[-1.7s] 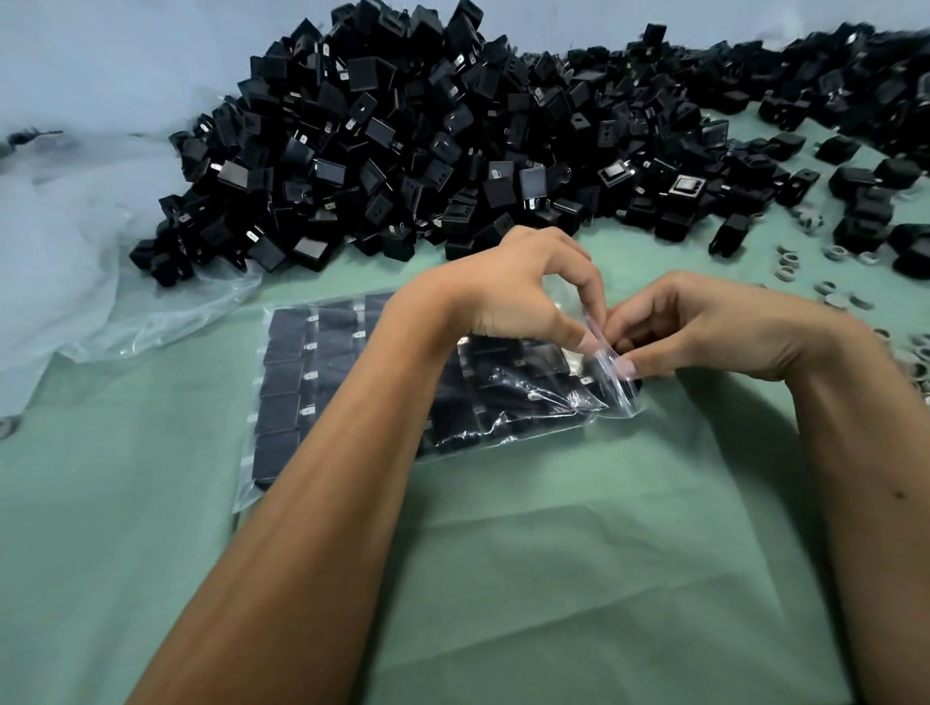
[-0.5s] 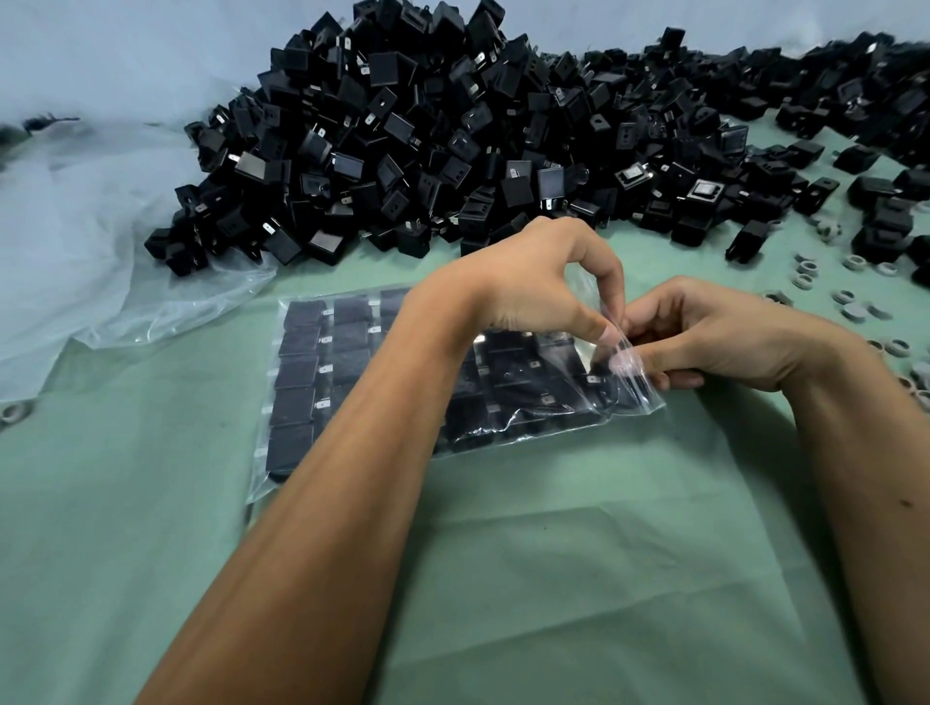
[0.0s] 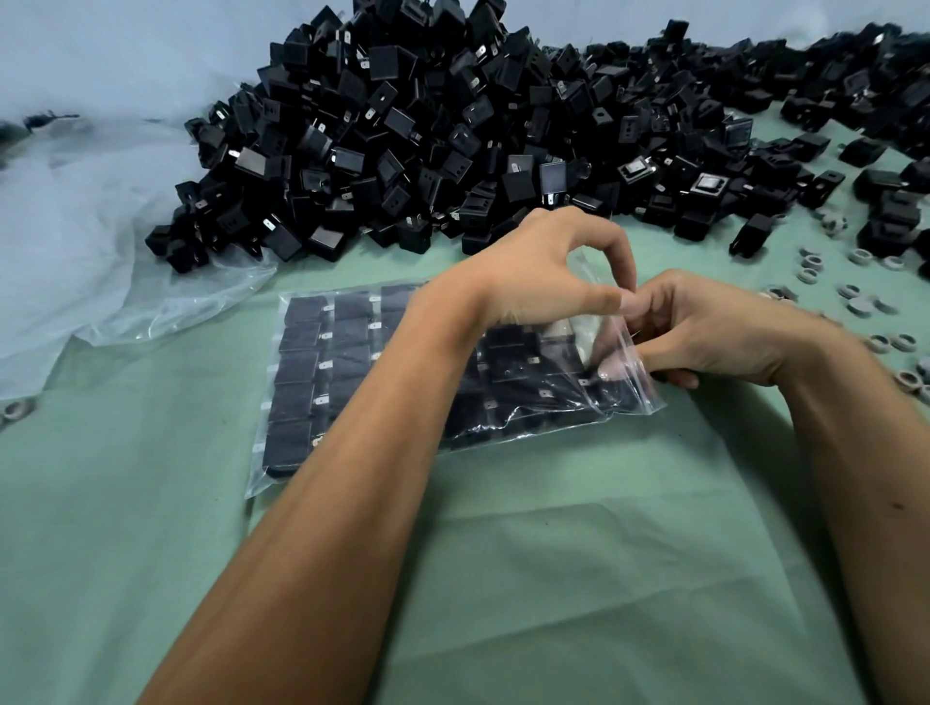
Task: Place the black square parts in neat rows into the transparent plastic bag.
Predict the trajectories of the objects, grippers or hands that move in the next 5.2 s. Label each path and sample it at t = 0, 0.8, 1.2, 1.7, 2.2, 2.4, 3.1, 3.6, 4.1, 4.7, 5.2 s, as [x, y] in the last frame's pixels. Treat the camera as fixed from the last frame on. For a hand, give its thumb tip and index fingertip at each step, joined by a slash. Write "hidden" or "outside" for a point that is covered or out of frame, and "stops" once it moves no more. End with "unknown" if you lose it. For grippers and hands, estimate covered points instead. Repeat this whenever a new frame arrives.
black square plug part: hidden hidden [536, 237] [635, 294] [604, 329] [601, 334] [599, 350] stops
black square plug part: hidden hidden hidden hidden hidden hidden hidden hidden [470, 235] [630, 283] [587, 318]
left hand: [631, 297]/[630, 283] [481, 236]/[475, 213] [481, 234]/[474, 202] [541, 276]/[616, 274] [573, 285]/[589, 278] [572, 281]/[589, 275] [581, 284]/[599, 278] [537, 266]/[548, 251] [414, 242]/[449, 232] [564, 260]/[611, 246] [573, 268]/[584, 257]
right hand: [600, 369]/[590, 364] [518, 219]/[531, 219] [519, 229]/[541, 205] [617, 323]/[627, 290] [620, 339]/[608, 314] [622, 355]/[600, 324] [600, 350]/[586, 329] [616, 289]/[615, 287] [453, 255]/[495, 223] [620, 274]/[623, 276] [582, 302]/[583, 306]

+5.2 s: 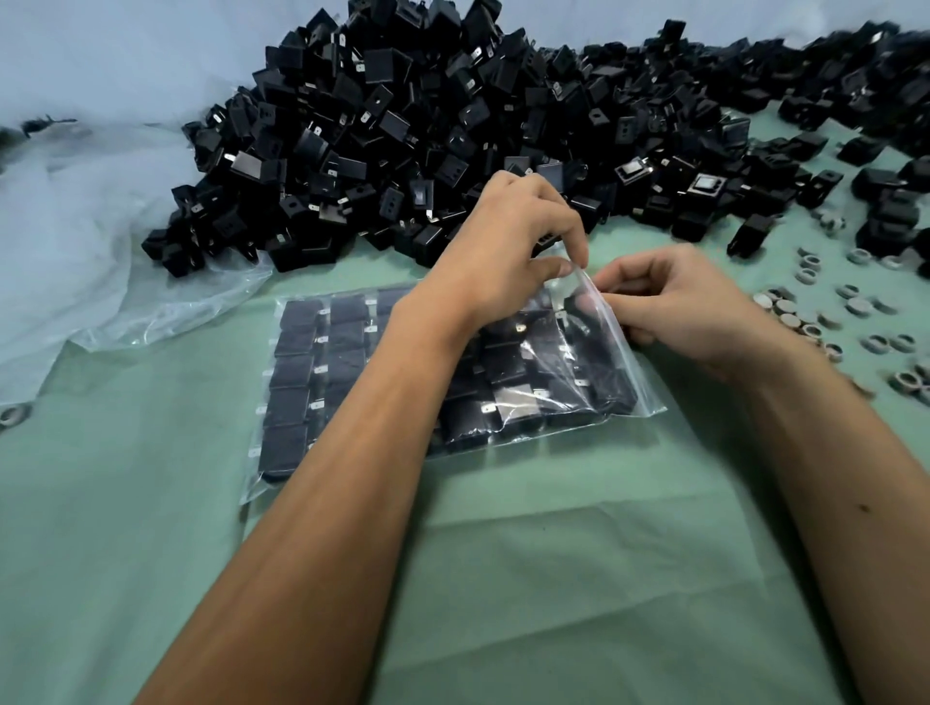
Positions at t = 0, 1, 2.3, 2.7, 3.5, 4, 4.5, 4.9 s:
black square plug part: hidden hidden [620, 261] [614, 277] [582, 279] [576, 280] [575, 281] [570, 293]
left hand: [570, 269]/[580, 258] [543, 294]/[545, 267] [565, 275]/[600, 270] [563, 269]/[571, 259] [561, 268]/[568, 256] [569, 261]/[576, 251] stops
right hand: [579, 304]/[580, 307] [597, 277]/[587, 291] [615, 237]/[607, 254] [581, 253]/[645, 269] [578, 271]/[588, 269] [576, 252]/[578, 258] [573, 250]/[579, 255] [565, 255]/[565, 266]

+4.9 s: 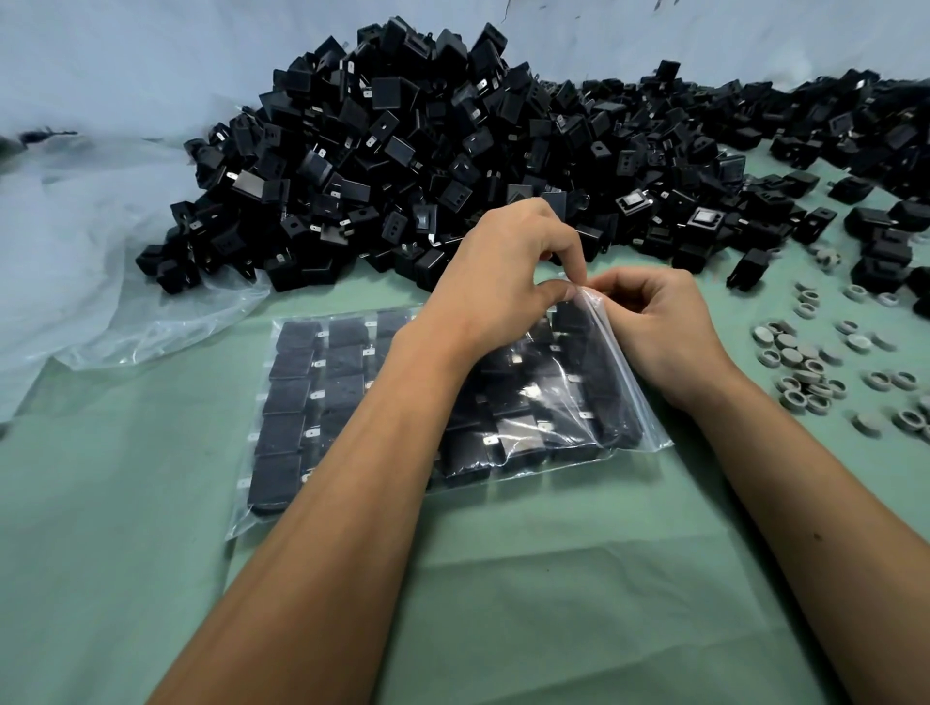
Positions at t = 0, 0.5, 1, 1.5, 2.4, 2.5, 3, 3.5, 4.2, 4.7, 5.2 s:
black square plug part: hidden hidden hidden [553, 208] [553, 208] [553, 208] [553, 208] [553, 208] [560, 197] [611, 292] [595, 300]
left hand: [573, 291]/[578, 278] [520, 309]/[506, 305] [535, 316]/[527, 301] [524, 305]/[528, 282] [540, 303]/[517, 294] [542, 302]/[517, 295] [535, 300]/[517, 292] [534, 300]/[518, 293] [536, 301]/[525, 280] [572, 304]/[598, 305] [580, 304]/[592, 295]
right hand: [569, 285]/[568, 295] [576, 284]/[569, 302] [568, 291]/[565, 309] [561, 303]/[558, 319] [560, 313]/[555, 309] [559, 313]/[556, 310] [580, 297]/[578, 296] [628, 271]/[611, 275] [529, 203]/[555, 191] [605, 267]/[603, 275] [574, 290]/[587, 288]

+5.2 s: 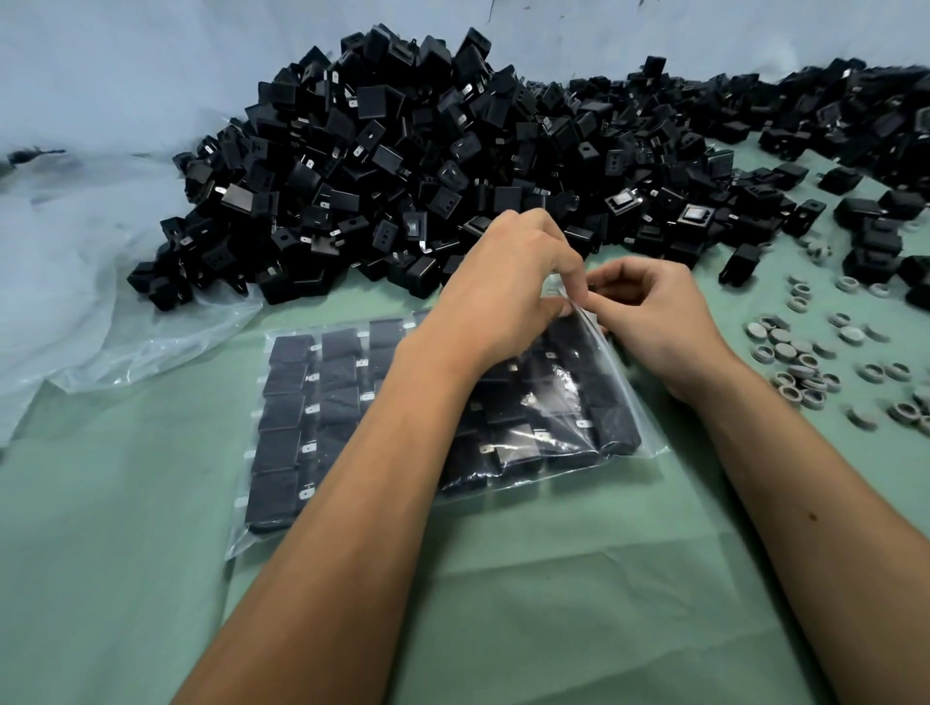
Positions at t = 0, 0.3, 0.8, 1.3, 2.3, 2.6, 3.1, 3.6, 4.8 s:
black square plug part: [587, 302] [578, 308] [562, 312] [558, 312] [558, 313] [559, 316] [561, 313] stops
left hand: [571, 308]/[583, 298] [573, 310]/[588, 303] [511, 293]/[519, 287] [510, 290]/[524, 290] [524, 298]/[522, 296] [524, 298]/[522, 298] [527, 300]/[519, 302] [526, 297]/[527, 304] [536, 305]/[527, 307]
right hand: [566, 293]/[579, 290] [569, 289]/[566, 294] [576, 278]/[562, 292] [588, 242]/[567, 286] [555, 277]/[570, 284] [537, 281]/[580, 303] [563, 285]/[569, 301] [583, 292]/[567, 299] [574, 289]/[578, 292]

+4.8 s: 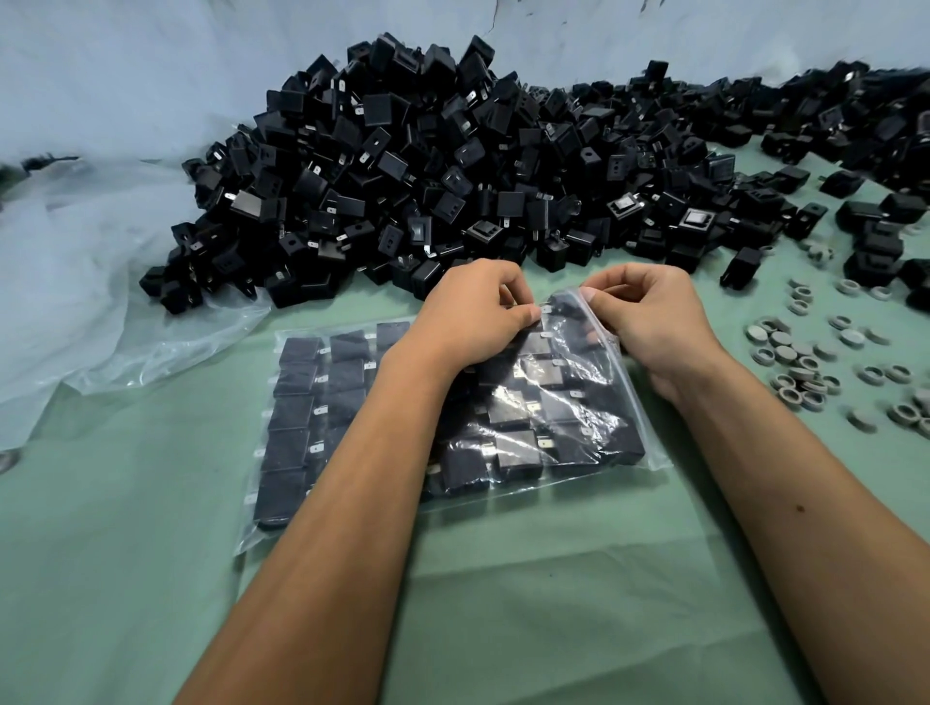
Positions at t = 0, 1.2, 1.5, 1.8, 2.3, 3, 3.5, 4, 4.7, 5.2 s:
black square plug part: hidden hidden [551, 254] [551, 254] [551, 254] [556, 249] [636, 300] [619, 317] [583, 336] [555, 361]
left hand: [538, 309]/[530, 311] [540, 304]/[539, 297] [553, 295]/[545, 302] [540, 287]/[538, 297] [561, 295]/[538, 309] [578, 305]/[551, 289] [561, 316]/[612, 328] [575, 323]/[596, 328] [580, 313]/[598, 312] [578, 308]/[600, 310]
right hand: [577, 293]/[580, 295] [557, 294]/[575, 295] [560, 301]/[580, 297] [566, 295]/[581, 299] [567, 295]/[579, 300] [533, 252]/[559, 239] [637, 291]/[620, 285] [615, 341]/[607, 311] [629, 305]/[590, 274] [643, 282]/[582, 266]

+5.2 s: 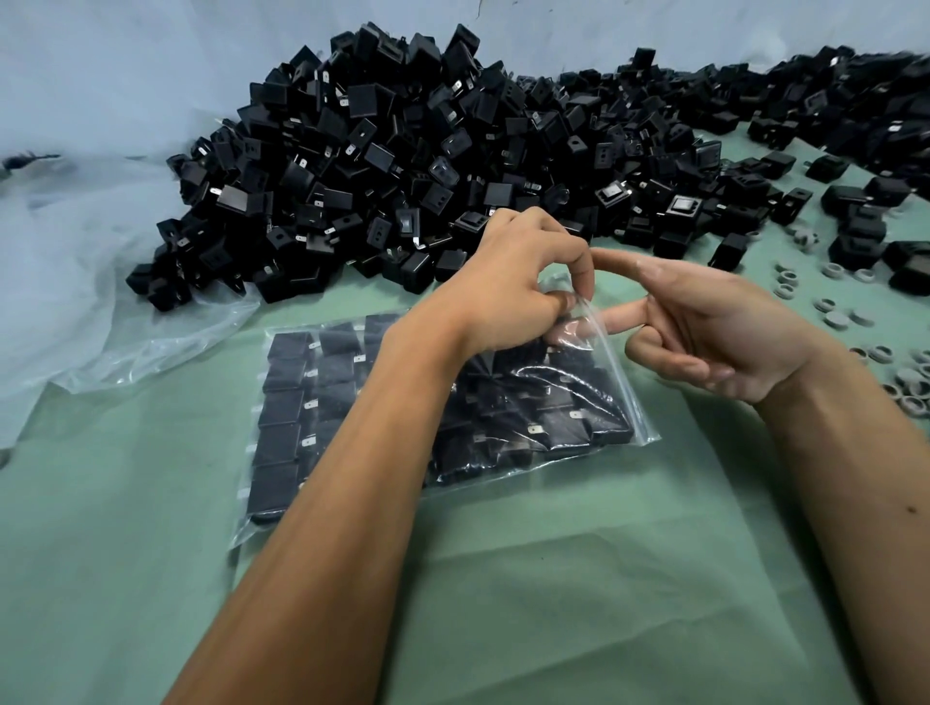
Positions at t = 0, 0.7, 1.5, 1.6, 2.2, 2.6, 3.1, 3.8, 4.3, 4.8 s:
black square plug part: hidden [595, 234] [589, 314] [577, 322] [530, 357] [509, 374] [506, 383] stops
black square plug part: hidden hidden hidden hidden hidden hidden [415, 271] [418, 258] [562, 210] [608, 307]
left hand: [566, 296]/[588, 297] [553, 307]/[580, 309] [559, 306]/[576, 298] [558, 305]/[575, 297] [559, 299]/[569, 292] [564, 290]/[577, 286] [551, 308]/[608, 301] [371, 271]/[394, 255] [473, 256]/[498, 241] [570, 301]/[595, 306]
right hand: [628, 268]/[569, 254] [587, 242]/[583, 222] [586, 310]/[580, 308] [582, 320]/[571, 317] [584, 290]/[549, 291] [585, 284]/[545, 295] [612, 248]/[599, 250] [405, 303]/[411, 251] [551, 243]/[589, 226] [600, 324]/[596, 302]

